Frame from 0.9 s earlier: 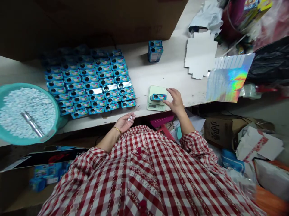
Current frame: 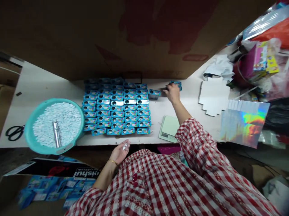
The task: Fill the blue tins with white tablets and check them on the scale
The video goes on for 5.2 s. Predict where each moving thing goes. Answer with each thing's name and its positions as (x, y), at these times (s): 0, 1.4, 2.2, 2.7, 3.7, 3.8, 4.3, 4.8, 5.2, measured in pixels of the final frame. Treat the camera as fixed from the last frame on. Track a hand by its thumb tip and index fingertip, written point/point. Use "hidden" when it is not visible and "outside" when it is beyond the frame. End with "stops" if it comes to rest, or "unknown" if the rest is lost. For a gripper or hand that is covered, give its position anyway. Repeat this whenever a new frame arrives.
blue tin: (169, 89) (174, 130) (170, 129) (172, 129) stops
handful of white tablets: hidden hidden hidden hidden (58, 134) (56, 137) (126, 141) (146, 144) (157, 138)
left hand: (126, 144)/(127, 140) (145, 141)/(150, 143) (152, 138)/(156, 138) (116, 134)/(118, 131) (58, 126)/(57, 132) (55, 127)/(53, 133) (127, 135)/(128, 138) (150, 138)/(154, 138) (157, 133)/(160, 134)
right hand: (164, 91)/(165, 87) (147, 150)/(143, 146) (171, 130)/(167, 127) (178, 130)/(174, 126) (154, 150)/(151, 147) (149, 151)/(146, 149) (123, 151)/(122, 146) (149, 146)/(146, 144) (169, 135)/(167, 133)

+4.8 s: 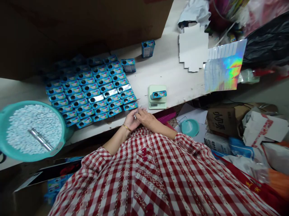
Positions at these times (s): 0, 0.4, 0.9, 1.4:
handful of white tablets: (135, 116) (144, 108) (143, 111) hidden
left hand: (138, 109)/(141, 108) (143, 104)/(146, 103) (142, 107)/(144, 106) (141, 116)/(143, 118)
right hand: (139, 117)/(136, 116) (155, 101)/(152, 99) (157, 97)/(154, 98) (138, 128)/(136, 128)

